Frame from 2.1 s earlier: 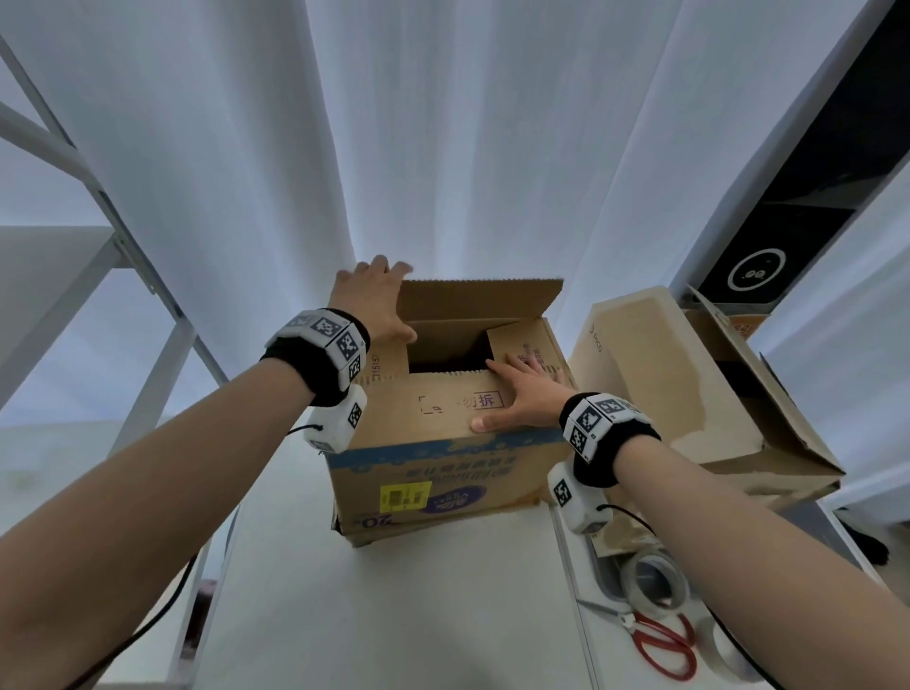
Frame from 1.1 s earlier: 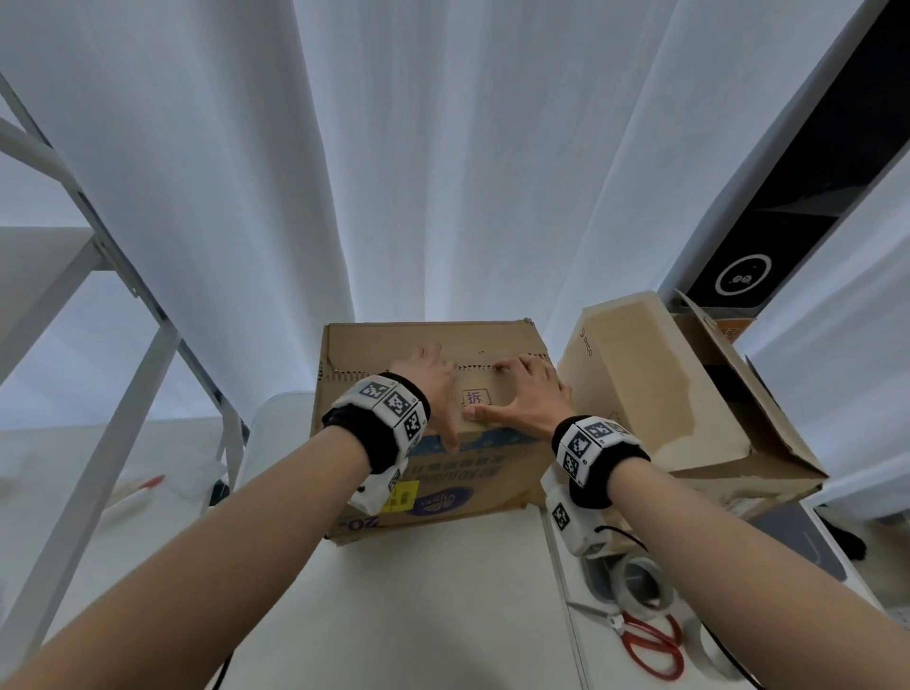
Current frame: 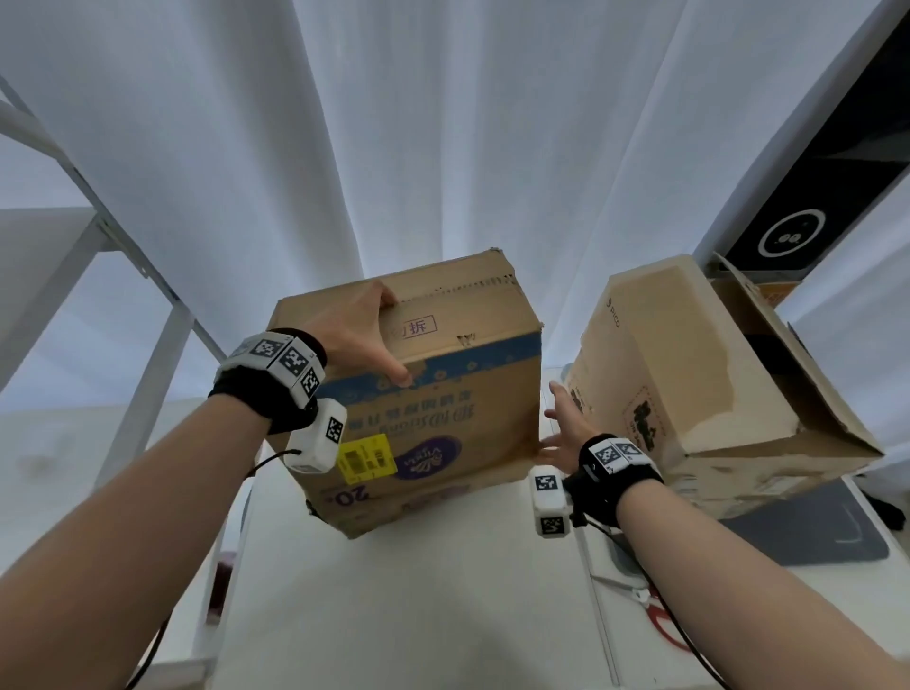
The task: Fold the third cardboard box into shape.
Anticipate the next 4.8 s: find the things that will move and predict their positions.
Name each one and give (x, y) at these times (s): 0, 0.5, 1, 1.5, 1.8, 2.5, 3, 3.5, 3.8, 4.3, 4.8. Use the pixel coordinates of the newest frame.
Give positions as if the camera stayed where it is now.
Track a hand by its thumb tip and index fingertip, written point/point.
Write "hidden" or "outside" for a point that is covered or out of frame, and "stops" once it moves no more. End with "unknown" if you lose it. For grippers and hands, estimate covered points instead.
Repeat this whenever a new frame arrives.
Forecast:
brown Vinda cardboard box with purple print: (412, 391) (398, 400) (406, 396) (456, 415) (483, 432) (455, 418) (461, 418) (461, 414) (462, 415) (439, 416) (441, 420)
left hand: (411, 379)/(394, 304) (367, 355)/(343, 297) (322, 357)/(332, 358) (331, 401)/(374, 418) (361, 434)/(398, 457) (396, 371)/(372, 380) (409, 382)/(383, 385) (432, 398)/(389, 336) (454, 396)/(408, 341) (347, 372)/(362, 369) (344, 399)/(323, 389)
right hand: (547, 382)/(541, 414) (552, 396)/(545, 417) (497, 339)/(477, 352) (411, 357)/(415, 338) (402, 388)/(414, 371) (401, 360)/(411, 360) (520, 341)/(524, 313) (510, 350)/(502, 298) (513, 354)/(509, 296) (535, 362)/(545, 298) (534, 379)/(556, 341)

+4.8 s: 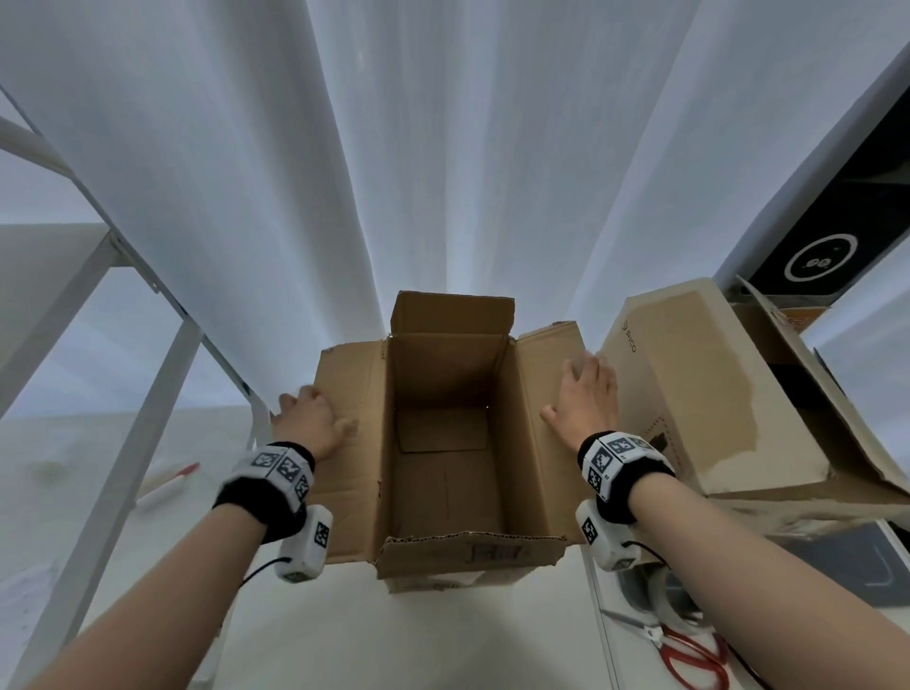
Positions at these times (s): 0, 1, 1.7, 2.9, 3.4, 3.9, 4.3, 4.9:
brown Vinda cardboard box with purple print: (448, 444) (446, 448) (448, 471) (461, 464) (459, 455) (465, 453) (452, 459) (436, 461)
left hand: (349, 420)/(329, 408) (429, 345)/(400, 308) (434, 411)/(409, 362) (435, 442)/(414, 379) (420, 500)/(423, 397) (425, 496)/(419, 410) (428, 494)/(421, 413) (365, 424)/(319, 409)
right hand: (545, 404)/(569, 365) (530, 447)/(528, 382) (530, 447)/(531, 384) (477, 514)/(480, 483) (473, 496)/(486, 480) (565, 422)/(592, 368) (472, 468)/(475, 423) (483, 501)/(477, 426)

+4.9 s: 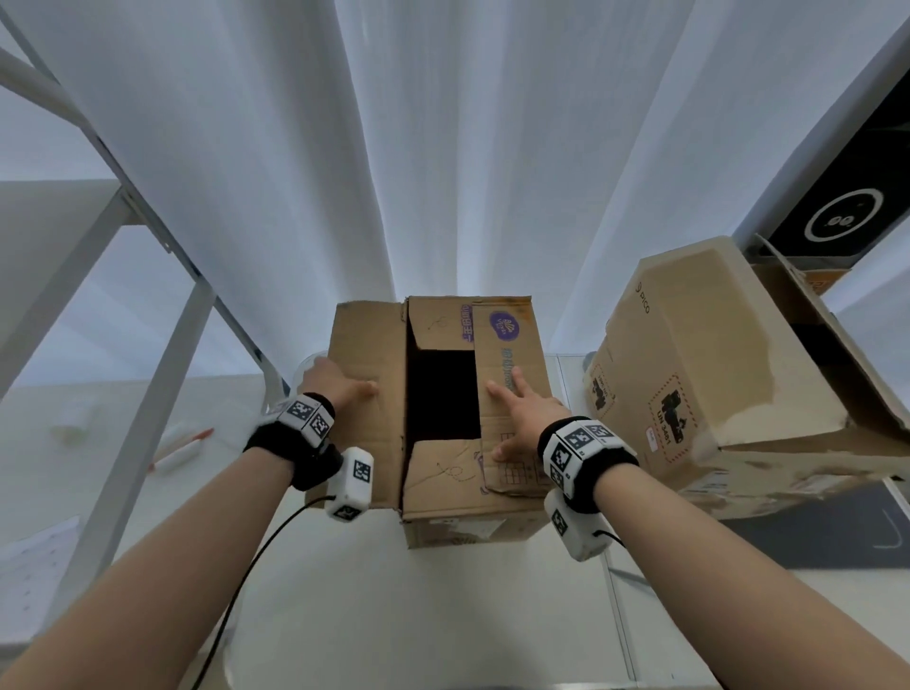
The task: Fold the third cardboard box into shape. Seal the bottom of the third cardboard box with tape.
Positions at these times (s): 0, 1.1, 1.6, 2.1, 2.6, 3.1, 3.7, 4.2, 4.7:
brown Vinda cardboard box with purple print: (448, 423) (482, 412) (490, 418) (505, 415) (520, 422) stops
roll of clear tape: (713, 527) (713, 527) (713, 527) (712, 540) (710, 549) (722, 546) (734, 551) (704, 536) (694, 439)
left hand: (378, 384)/(332, 371) (496, 461)/(489, 370) (505, 450)/(487, 358) (542, 440)/(528, 354) (597, 474)/(595, 450) (624, 510)/(616, 486) (668, 556)/(662, 491) (635, 504)/(632, 453) (630, 431)/(610, 365)
right hand: (495, 459)/(489, 388) (504, 454)/(503, 385) (503, 422)/(511, 375) (571, 401)/(559, 404) (672, 543)/(667, 556) (671, 565)/(678, 558) (674, 553)/(699, 565) (635, 486)/(635, 497) (621, 365)/(601, 379)

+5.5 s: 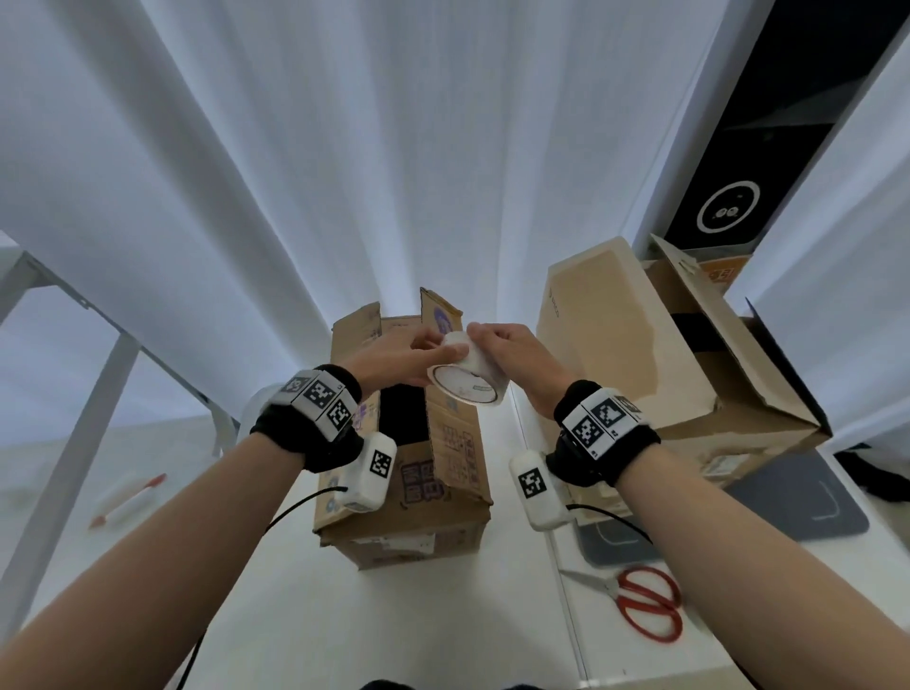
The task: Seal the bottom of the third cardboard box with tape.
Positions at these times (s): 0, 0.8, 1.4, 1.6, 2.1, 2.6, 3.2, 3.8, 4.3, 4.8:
roll of clear tape: (468, 370) (462, 390) (455, 388) (457, 355) (451, 347) (448, 347) (443, 343) (439, 332) (438, 333) (429, 337)
left hand: (467, 350)/(458, 349) (462, 360)/(464, 345) (463, 358)/(461, 346) (464, 348)/(454, 333) (461, 345)/(445, 328) (467, 391)/(437, 339) (469, 388)/(437, 329) (423, 320)/(436, 329) (418, 323)/(440, 331) (421, 323)/(448, 321)
right hand: (471, 321)/(455, 346) (457, 340)/(463, 354) (458, 336)/(453, 357) (460, 324)/(437, 326) (467, 329)/(445, 327) (466, 327)/(443, 322) (463, 325)/(440, 320) (445, 335)/(445, 327) (444, 337)/(445, 329) (436, 343)/(438, 329)

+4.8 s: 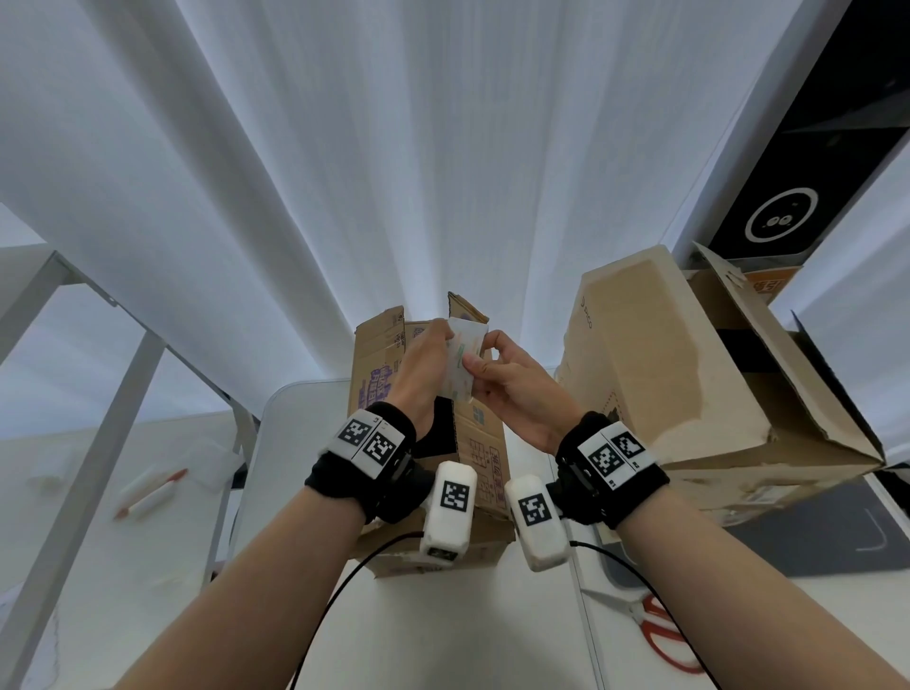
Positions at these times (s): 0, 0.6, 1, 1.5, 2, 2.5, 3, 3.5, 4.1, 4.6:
roll of clear tape: (462, 356) (465, 358) (466, 359) (466, 356) (470, 354) (469, 354) (470, 350) (480, 342) stops
left hand: (450, 335)/(478, 333) (448, 349)/(469, 350) (461, 329)/(475, 340) (456, 347)/(475, 345) (447, 350)/(468, 344) (446, 347)/(469, 345) (449, 357)/(469, 346) (471, 334)/(470, 321) (456, 333)/(457, 337) (456, 343)/(450, 344)
right hand: (466, 357)/(468, 342) (472, 357)/(471, 346) (475, 353)/(474, 344) (483, 345)/(474, 341) (481, 348)/(472, 337) (481, 348)/(473, 340) (483, 344)/(474, 337) (493, 326)/(491, 328) (480, 328)/(488, 332) (477, 331)/(480, 333)

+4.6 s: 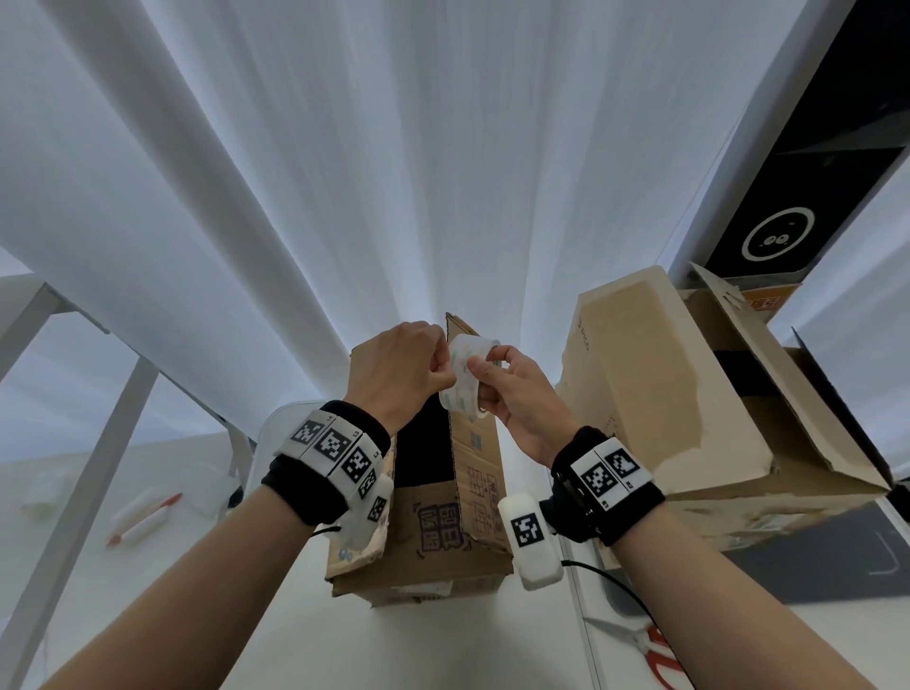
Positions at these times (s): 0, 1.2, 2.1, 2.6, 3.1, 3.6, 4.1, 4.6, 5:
roll of clear tape: (468, 371) (463, 371) (456, 366) (455, 345) (458, 356) (457, 365) (459, 369) stops
left hand: (449, 372)/(444, 373) (445, 360)/(437, 366) (465, 367)/(451, 366) (442, 331)/(450, 337) (437, 356)/(451, 347) (439, 360)/(452, 355) (446, 358)/(458, 360) (445, 372)/(461, 367) (449, 367)/(454, 367)
right hand: (470, 359)/(474, 360) (467, 356)/(471, 356) (463, 352)/(466, 355) (463, 343)/(464, 336) (466, 344)/(454, 338) (466, 359)/(453, 348) (468, 363)/(454, 350) (467, 371)/(455, 359) (462, 373)/(453, 359)

